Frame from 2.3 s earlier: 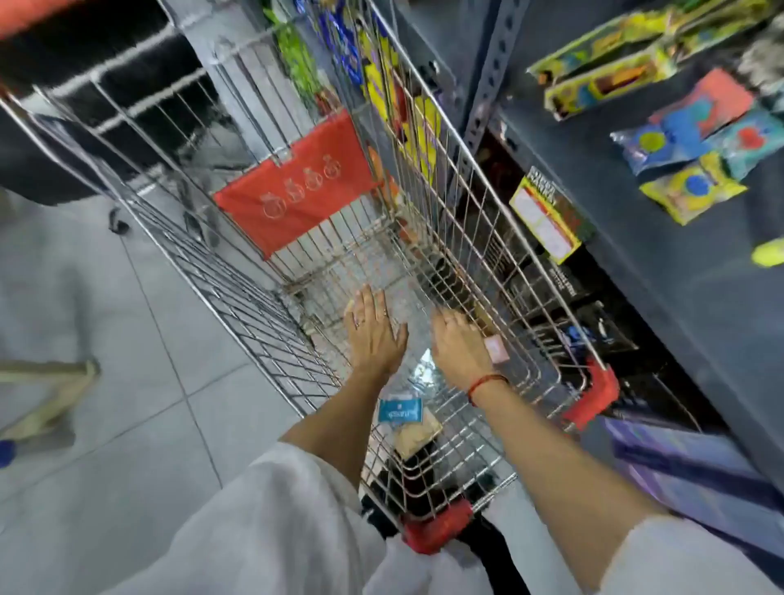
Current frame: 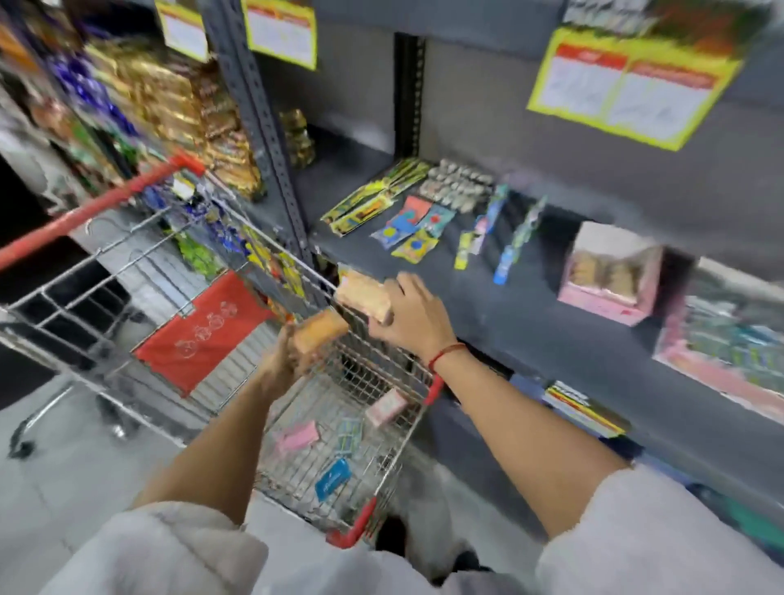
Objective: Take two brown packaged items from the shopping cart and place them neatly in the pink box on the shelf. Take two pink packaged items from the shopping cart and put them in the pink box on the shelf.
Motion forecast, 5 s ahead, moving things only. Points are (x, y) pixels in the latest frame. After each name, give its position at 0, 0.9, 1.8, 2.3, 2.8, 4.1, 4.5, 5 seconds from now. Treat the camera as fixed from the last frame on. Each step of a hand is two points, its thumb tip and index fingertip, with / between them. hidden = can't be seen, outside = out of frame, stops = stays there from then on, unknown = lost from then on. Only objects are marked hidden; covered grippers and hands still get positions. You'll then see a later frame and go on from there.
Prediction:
orange-brown packet: (320, 330) (612, 262) (607, 258) stops
light brown packet: (364, 294) (660, 271) (646, 266) (642, 266) stops
pink packet: (298, 438) hidden hidden hidden hidden (304, 430) (309, 436) (295, 385)
pink packet with white label: (387, 407) (387, 407) (387, 407) (387, 407) (387, 407) (387, 407) (391, 398) (350, 374)
left hand: (295, 329)/(309, 333) (604, 259)/(583, 255) (592, 285)/(588, 266) (576, 273)/(583, 262) (506, 238)/(512, 225) (297, 459)/(284, 428) (298, 453)/(289, 437) (307, 399)/(295, 400)
right hand: (376, 324)/(392, 297) (627, 278)/(658, 292) (639, 301)/(641, 276) (645, 299)/(639, 289) (591, 274)/(592, 256) (365, 418)/(357, 410) (370, 414)/(364, 405) (348, 387)/(358, 364)

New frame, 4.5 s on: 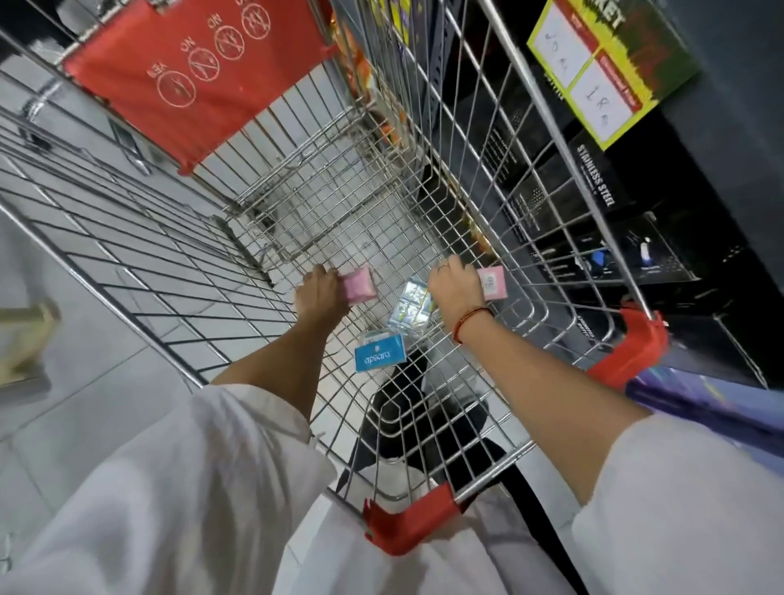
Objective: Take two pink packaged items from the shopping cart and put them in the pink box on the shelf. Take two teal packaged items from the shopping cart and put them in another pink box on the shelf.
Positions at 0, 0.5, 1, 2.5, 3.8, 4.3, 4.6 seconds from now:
pink packet: (356, 286) (357, 242) outside outside hidden hidden hidden
pink packet with white label: (489, 283) (455, 255) outside outside hidden hidden hidden
teal Apsara pack: (380, 353) (380, 353) (380, 353) (380, 353) (380, 353) (380, 353) (396, 347)
left hand: (339, 302)/(329, 276) (369, 267)/(349, 259) outside outside (349, 245)/(339, 165) (354, 340)/(364, 316) (393, 375)/(381, 329)
right hand: (449, 291)/(443, 274) (443, 274)/(472, 238) outside outside (476, 211)/(469, 172) (444, 306)/(426, 287) (424, 290)/(401, 278)

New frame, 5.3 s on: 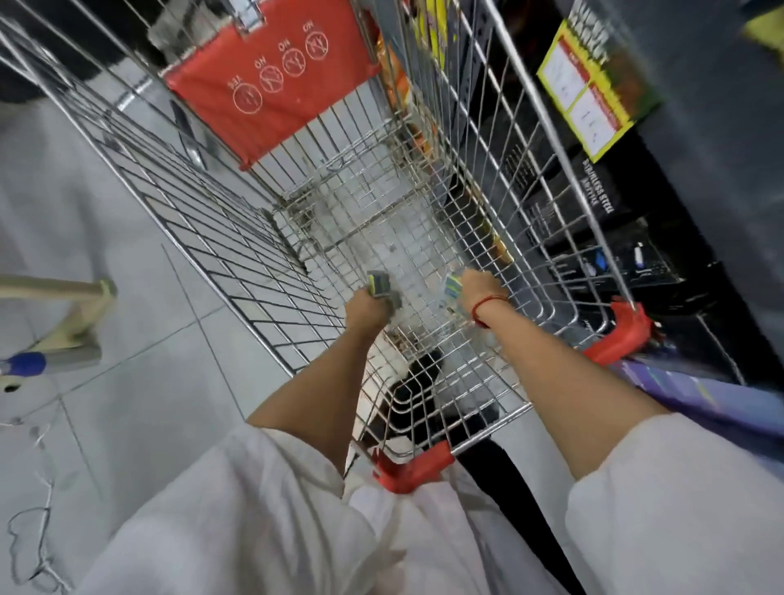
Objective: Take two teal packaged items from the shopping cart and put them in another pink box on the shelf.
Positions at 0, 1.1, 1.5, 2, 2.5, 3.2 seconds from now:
teal Apsara pack: (379, 286) outside outside outside outside outside
teal striped pack in clear wrap: (452, 291) outside hidden outside outside outside
left hand: (390, 296)/(385, 298) outside outside outside outside outside
right hand: (463, 292)/(467, 286) outside unknown

